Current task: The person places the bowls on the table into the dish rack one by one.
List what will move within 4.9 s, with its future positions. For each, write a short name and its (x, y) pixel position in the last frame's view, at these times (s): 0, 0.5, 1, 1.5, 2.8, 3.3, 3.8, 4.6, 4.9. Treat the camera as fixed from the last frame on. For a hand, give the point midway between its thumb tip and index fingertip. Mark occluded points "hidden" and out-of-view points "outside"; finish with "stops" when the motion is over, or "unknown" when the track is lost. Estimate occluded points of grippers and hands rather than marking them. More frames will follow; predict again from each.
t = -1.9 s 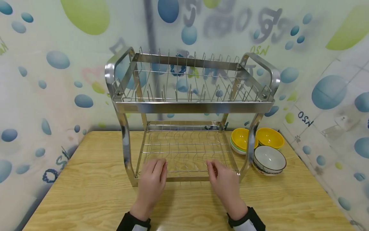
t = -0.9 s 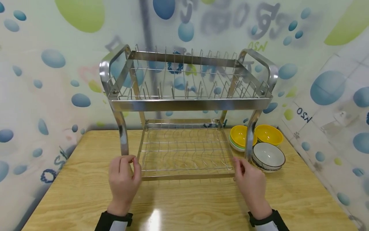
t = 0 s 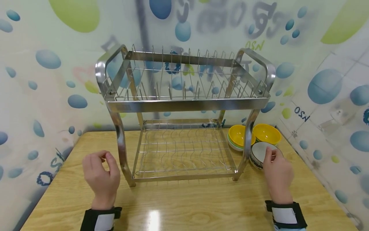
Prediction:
white bowl with thin brown rim: (264, 152) (264, 152) (266, 154) (266, 154) (271, 150) (275, 150) (278, 150) (260, 152) (244, 154)
left hand: (103, 154) (102, 147) (101, 147) (101, 147) (114, 148) (132, 149) (145, 145) (160, 145) (166, 145)
right hand: (267, 152) (283, 155) (276, 166) (280, 162) (286, 145) (293, 147) (298, 145) (275, 144) (258, 144)

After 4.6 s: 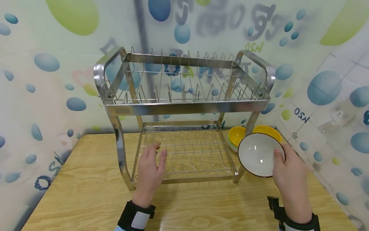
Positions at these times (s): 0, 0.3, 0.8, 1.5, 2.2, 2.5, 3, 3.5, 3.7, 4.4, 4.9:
white bowl with thin brown rim: (261, 155) (245, 157) (224, 161) (203, 164) (195, 165) (193, 165) (192, 166) (187, 162) (184, 160) (181, 159) (179, 159)
left hand: (160, 148) (166, 148) (174, 151) (179, 152) (179, 154) (177, 152) (178, 152) (172, 152) (169, 151) (165, 149) (164, 149)
right hand: (276, 146) (259, 146) (234, 151) (212, 152) (202, 153) (200, 153) (198, 154) (210, 151) (220, 151) (244, 154) (241, 157)

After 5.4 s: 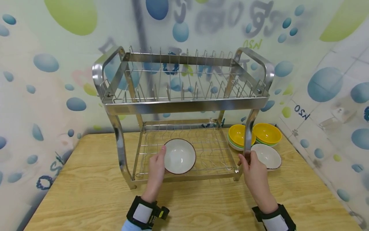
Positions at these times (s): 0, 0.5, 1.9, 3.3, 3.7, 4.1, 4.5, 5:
white bowl with thin brown rim: (179, 156) (172, 145) (166, 123) (159, 123) (160, 124) (160, 126) stops
left hand: (164, 148) (160, 137) (159, 106) (156, 118) (156, 118) stops

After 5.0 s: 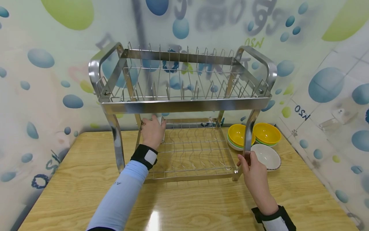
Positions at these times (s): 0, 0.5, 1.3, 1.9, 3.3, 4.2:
left hand: (156, 119) (156, 120) (156, 121) (159, 120) (171, 144) (159, 147)

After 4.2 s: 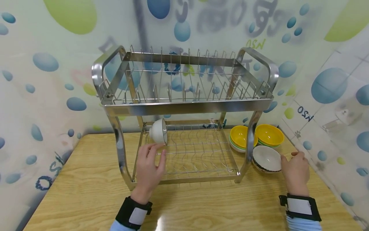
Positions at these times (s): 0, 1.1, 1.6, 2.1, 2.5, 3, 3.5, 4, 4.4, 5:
white bowl with dark scalloped rim: (268, 159) (268, 159) (268, 159) (269, 157) (271, 155) (274, 153) (278, 154) (282, 155) (278, 156) (255, 159)
left hand: (161, 149) (151, 150) (150, 150) (150, 150) (151, 149) (155, 147) (162, 146) (168, 146) (171, 146) (176, 146)
right hand: (288, 157) (278, 165) (279, 166) unknown

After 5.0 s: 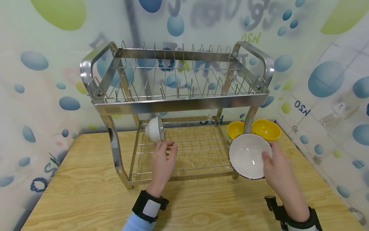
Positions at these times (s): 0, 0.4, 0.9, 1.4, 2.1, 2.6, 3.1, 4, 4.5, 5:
white bowl with dark scalloped rim: (250, 156) (240, 158) (229, 160) (217, 160) (203, 161) (200, 162) (197, 160) (195, 160) (191, 154) (188, 153)
left hand: (173, 144) (175, 144) (177, 145) (180, 145) (182, 145) (183, 145) (181, 145) (184, 148) (177, 145) (174, 144)
right hand: (262, 147) (251, 147) (239, 149) (226, 149) (212, 150) (208, 150) (204, 148) (202, 149) (209, 147) (230, 152)

